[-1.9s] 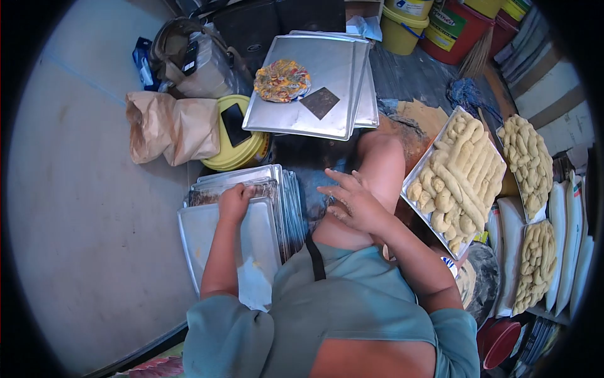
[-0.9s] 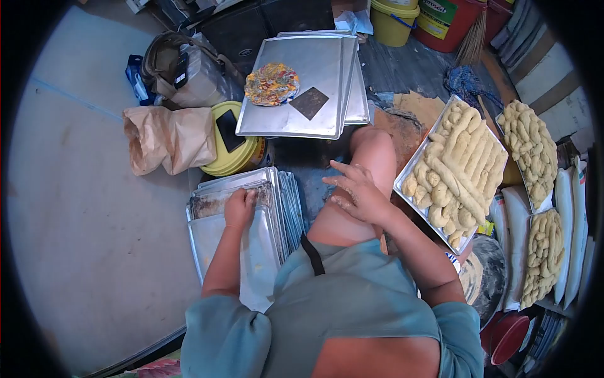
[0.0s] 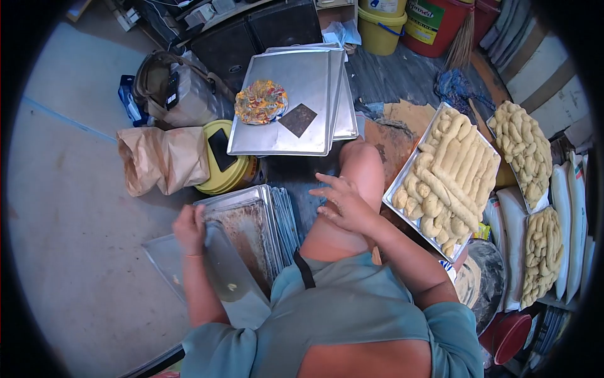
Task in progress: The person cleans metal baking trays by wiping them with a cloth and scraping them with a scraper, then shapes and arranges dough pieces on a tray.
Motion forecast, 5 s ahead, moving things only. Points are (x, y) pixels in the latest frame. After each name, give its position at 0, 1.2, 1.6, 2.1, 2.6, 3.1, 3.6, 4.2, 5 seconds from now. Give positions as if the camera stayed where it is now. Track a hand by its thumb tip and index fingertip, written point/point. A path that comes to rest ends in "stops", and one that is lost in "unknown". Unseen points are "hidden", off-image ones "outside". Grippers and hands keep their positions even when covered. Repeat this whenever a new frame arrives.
metal baking tray: (215, 274) (245, 168) (286, 94) (368, 57) (346, 44) (230, 93) (218, 128) (219, 127) (315, 54)
yellow patterned cloth: (261, 102) hidden hidden (260, 100) (237, 102) (240, 179) (216, 190) (329, 185) (393, 94)
left hand: (201, 205)/(196, 212) (202, 93)/(193, 74) (170, 128)/(168, 118) (262, 115)/(258, 109) (216, 87)/(220, 82) (173, 149)/(215, 124) (179, 174)/(192, 140) (152, 160)/(164, 138) (202, 117)/(227, 72)
right hand: (322, 210)/(313, 193) (296, 149)/(288, 147) (362, 62)/(360, 60) (474, 54)/(460, 43) (387, 49)/(384, 45) (250, 133)/(223, 95) (235, 219)/(217, 199) (344, 172)/(340, 158) (394, 87)/(402, 85)

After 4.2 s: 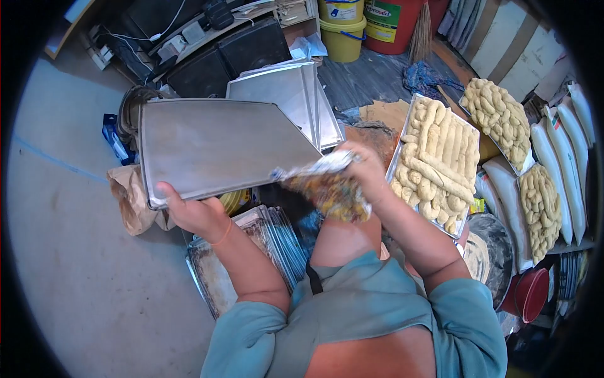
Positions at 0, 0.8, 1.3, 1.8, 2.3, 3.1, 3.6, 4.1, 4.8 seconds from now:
metal baking tray: (219, 146) (302, 66) (328, 75) (314, 63) (325, 50) (402, 135) (352, 116) (291, 97) (251, 113)
yellow patterned cloth: (330, 187) (368, 95) (287, 14) (344, 122) (393, 91) (464, 122) (424, 121) (361, 183) (342, 231)
left hand: (157, 186)/(165, 164) (209, 132)/(223, 92) (241, 140)/(246, 95) (233, 129)/(240, 91) (245, 81)/(248, 60) (365, 213)/(398, 214) (292, 175)/(296, 151) (232, 154)/(230, 131) (189, 188)/(188, 165)
right hand: (343, 171)/(336, 160) (370, 88)/(376, 85) (285, 32)/(291, 6) (346, 115)/(355, 107) (408, 78)/(393, 74) (477, 141)/(452, 125) (417, 147)/(403, 141) (382, 209)/(368, 186) (291, 148)/(296, 133)

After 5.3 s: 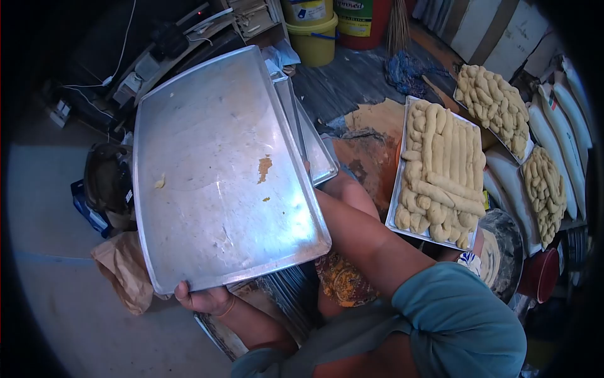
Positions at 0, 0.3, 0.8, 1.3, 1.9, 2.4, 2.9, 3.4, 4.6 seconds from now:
metal baking tray: (219, 172) (217, 178) (229, 177) (228, 176) (212, 191) (268, 190) (320, 194) (296, 199) (319, 201)
dark square scraper: hidden hidden hidden hidden (293, 145) (446, 162) (374, 264) (365, 260) (265, 229)
left hand: (179, 286)/(168, 256) (180, 289)/(168, 258) (187, 283)/(174, 252) (188, 283)/(173, 252) (180, 306)/(165, 274) (234, 302)/(214, 261) (277, 297)/(254, 257) (273, 304)/(244, 264) (289, 305)/(255, 268)
right hand: (279, 177)/(281, 159) (279, 169)/(282, 150) (277, 183)/(279, 168) (283, 206)/(281, 192) (292, 151)/(293, 135) (440, 187)/(453, 168) (380, 270)/(370, 244) (370, 270)/(368, 235) (287, 248)/(276, 209)

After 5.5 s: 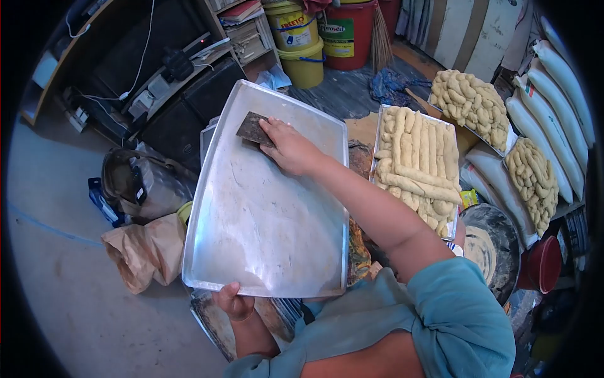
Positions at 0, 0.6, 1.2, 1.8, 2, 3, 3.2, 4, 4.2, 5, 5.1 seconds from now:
metal baking tray: (272, 194) (252, 194) (246, 191) (244, 168) (258, 169) (250, 182) (252, 181) (255, 173) (269, 185) (239, 155) (243, 159)
yellow patterned cloth: (358, 253) (358, 253) (335, 259) (265, 229) (218, 208) (316, 120) (299, 194) (253, 246) (215, 150) (296, 176) (296, 170)
dark square scraper: (256, 129) (374, 134) (408, 156) stops
left hand: (232, 285)/(217, 254) (211, 276)/(201, 252) (202, 268)/(194, 243) (186, 239)/(192, 211) (185, 252)/(197, 214) (163, 264)/(171, 230) (174, 241)/(186, 210) (186, 254)/(194, 216) (184, 276)/(190, 238) (199, 207)/(198, 197) (213, 210)/(208, 201)
right hand: (264, 148)/(265, 121) (382, 135)/(384, 138) (340, 283)/(325, 250) (280, 236)/(262, 208) (227, 222)/(205, 197) (304, 135)/(311, 110) (294, 221)/(290, 191) (265, 283)/(237, 266) (224, 188)/(205, 154) (292, 163)/(289, 149) (294, 164)/(294, 147)

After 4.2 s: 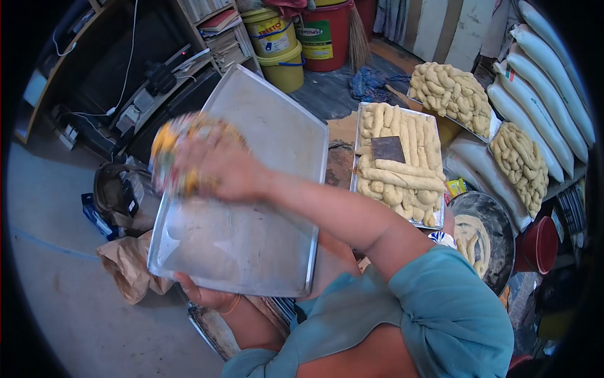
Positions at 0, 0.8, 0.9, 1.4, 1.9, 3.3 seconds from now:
metal baking tray: (250, 187) (223, 162) (228, 165) (236, 165) (242, 160) (353, 150)
yellow patterned cloth: (196, 156) (279, 177) (279, 172) (274, 147) (265, 197) (352, 181)
left hand: (175, 277)/(179, 241) (188, 214)/(186, 205) (202, 217)/(197, 209) (218, 220)/(215, 219) (229, 207)/(203, 208) (478, 228)/(476, 228)
right hand: (207, 191)/(188, 160) (272, 165)/(270, 151) (275, 166)/(274, 150) (281, 166)/(278, 149) (282, 196)/(278, 166) (441, 238)/(435, 237)

